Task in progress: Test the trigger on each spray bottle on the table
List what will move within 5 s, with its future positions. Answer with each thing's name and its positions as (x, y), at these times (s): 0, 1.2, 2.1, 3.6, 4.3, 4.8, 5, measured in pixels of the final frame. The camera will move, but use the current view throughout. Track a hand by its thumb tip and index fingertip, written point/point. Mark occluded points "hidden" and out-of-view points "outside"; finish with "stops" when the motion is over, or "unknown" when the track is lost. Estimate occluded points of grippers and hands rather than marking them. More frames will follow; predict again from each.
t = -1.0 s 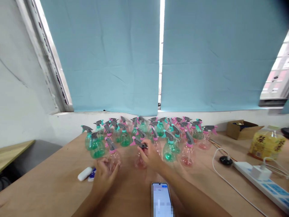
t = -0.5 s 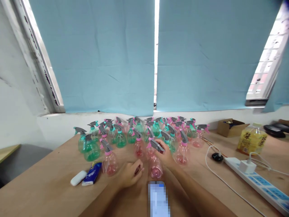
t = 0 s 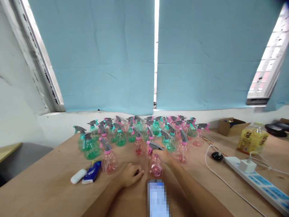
pink spray bottle: (155, 163) (155, 163) (153, 161) (122, 150) stops
pink spray bottle: (139, 145) (139, 145) (139, 145) (135, 145) (139, 150) (147, 159) (149, 160)
left hand: (143, 172)/(137, 176) (143, 171)/(138, 176) (143, 172)/(138, 177) (143, 173)/(140, 178) (137, 161)/(134, 169) (135, 165)/(134, 169) (136, 163)/(134, 168)
right hand: (153, 153)/(148, 152) (152, 154)/(147, 153) (150, 150)/(147, 147) (129, 133)/(129, 130) (136, 138)/(137, 138) (145, 149)/(143, 148) (147, 153)/(143, 147)

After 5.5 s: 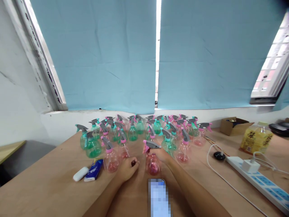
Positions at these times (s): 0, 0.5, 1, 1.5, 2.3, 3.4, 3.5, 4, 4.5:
pink spray bottle: (154, 161) (153, 161) (154, 161) (153, 160) hidden (138, 144) stops
pink spray bottle: (152, 134) (152, 134) (152, 134) (152, 134) (152, 134) (152, 134) (150, 144) (150, 146) (152, 156)

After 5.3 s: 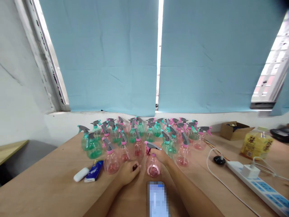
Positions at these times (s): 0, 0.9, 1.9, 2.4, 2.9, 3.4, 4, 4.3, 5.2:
pink spray bottle: (154, 163) (153, 162) (150, 158) (149, 147) (148, 144) (148, 138) stops
green spray bottle: (167, 145) (167, 145) (167, 145) (167, 145) (167, 145) (167, 145) (167, 152) (163, 153) (155, 160)
right hand: (151, 153)/(149, 155) (151, 153)/(149, 154) (149, 147)/(146, 145) (149, 142)/(152, 132) (148, 138)/(151, 131) (150, 134)/(155, 124) (161, 136)/(161, 132) (160, 140)/(160, 137) (153, 151)/(149, 148)

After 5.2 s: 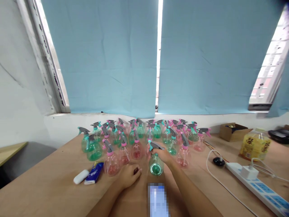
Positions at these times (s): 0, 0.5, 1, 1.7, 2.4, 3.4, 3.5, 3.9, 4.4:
green spray bottle: (156, 162) (155, 164) (155, 165) (155, 165) (156, 160) (161, 146) stops
right hand: (153, 152)/(149, 149) (153, 155)/(147, 153) (153, 155)/(147, 153) (152, 154)/(146, 152) (157, 149)/(152, 145) (161, 139)/(165, 132) (161, 139)/(164, 132) (158, 139)/(165, 133) (167, 134)/(172, 123)

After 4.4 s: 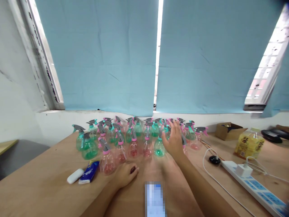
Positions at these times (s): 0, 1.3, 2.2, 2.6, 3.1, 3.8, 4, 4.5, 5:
pink spray bottle: (183, 148) (151, 163) (151, 163) (152, 164) (152, 164) (152, 163) (158, 161) (186, 152) (184, 153)
right hand: (165, 133)/(170, 122) (149, 153)/(144, 149) (148, 154)/(144, 153) (148, 154)/(145, 153) (149, 154)/(144, 153) (149, 153)/(145, 151) (156, 150)/(154, 149) (184, 139)/(186, 138) (185, 128)/(187, 124)

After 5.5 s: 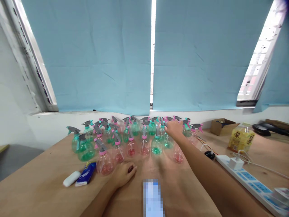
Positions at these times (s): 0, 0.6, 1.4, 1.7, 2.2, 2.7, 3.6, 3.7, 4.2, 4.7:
green spray bottle: (168, 139) (158, 127) (151, 159) (151, 160) (151, 160) (151, 161) (151, 161) (151, 161) (155, 157) (166, 149)
right hand: (166, 127)/(168, 127) (159, 116)/(161, 118) (148, 148)/(143, 144) (148, 150)/(143, 148) (149, 151)/(143, 150) (149, 151)/(143, 151) (148, 152)/(143, 151) (148, 151)/(143, 150) (154, 147)/(154, 141) (164, 144)/(168, 135)

